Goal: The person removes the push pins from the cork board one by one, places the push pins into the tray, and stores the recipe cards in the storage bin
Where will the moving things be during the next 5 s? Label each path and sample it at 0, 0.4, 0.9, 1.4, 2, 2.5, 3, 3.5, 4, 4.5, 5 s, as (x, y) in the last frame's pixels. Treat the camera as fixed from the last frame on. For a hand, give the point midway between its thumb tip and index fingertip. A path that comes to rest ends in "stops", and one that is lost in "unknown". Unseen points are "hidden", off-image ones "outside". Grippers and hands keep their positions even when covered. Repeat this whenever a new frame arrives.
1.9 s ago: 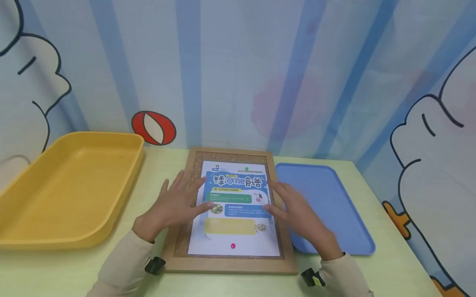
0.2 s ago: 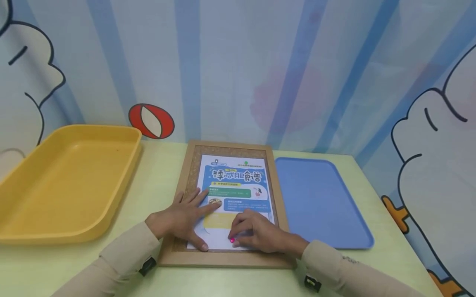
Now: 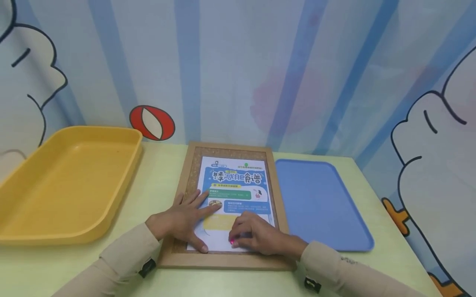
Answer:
pink push pin: (234, 243) (233, 243) (233, 242) (233, 241) (233, 241) (235, 238) (266, 216) (302, 202) (318, 200) stops
right hand: (230, 236) (229, 236) (230, 235) (230, 234) (230, 236) (232, 232) (262, 214) (294, 201) (310, 199) stops

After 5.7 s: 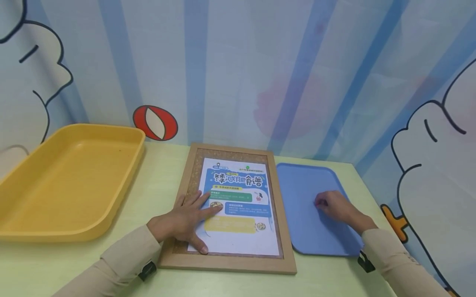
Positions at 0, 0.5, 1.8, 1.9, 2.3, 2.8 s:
right hand: (310, 202) (308, 196) (264, 167) (260, 166) (253, 165) (246, 166)

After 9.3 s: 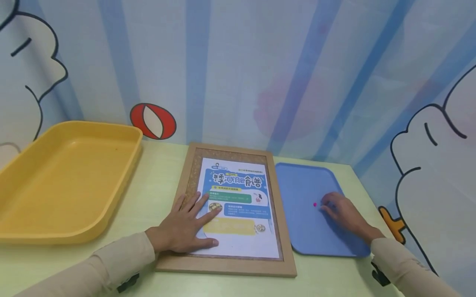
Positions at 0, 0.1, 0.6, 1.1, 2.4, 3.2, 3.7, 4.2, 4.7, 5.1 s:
right hand: (314, 202) (313, 202) (311, 203) (311, 203) (279, 167) (229, 161) (221, 162) (218, 165) stops

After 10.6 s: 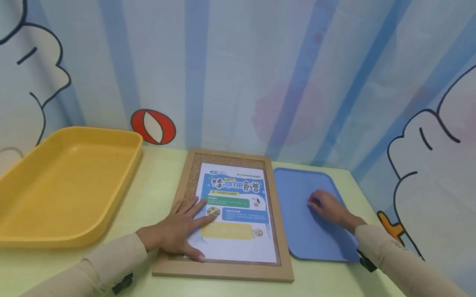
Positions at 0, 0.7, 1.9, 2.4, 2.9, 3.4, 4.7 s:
right hand: (303, 199) (302, 200) (262, 188) (246, 200) (246, 200) unknown

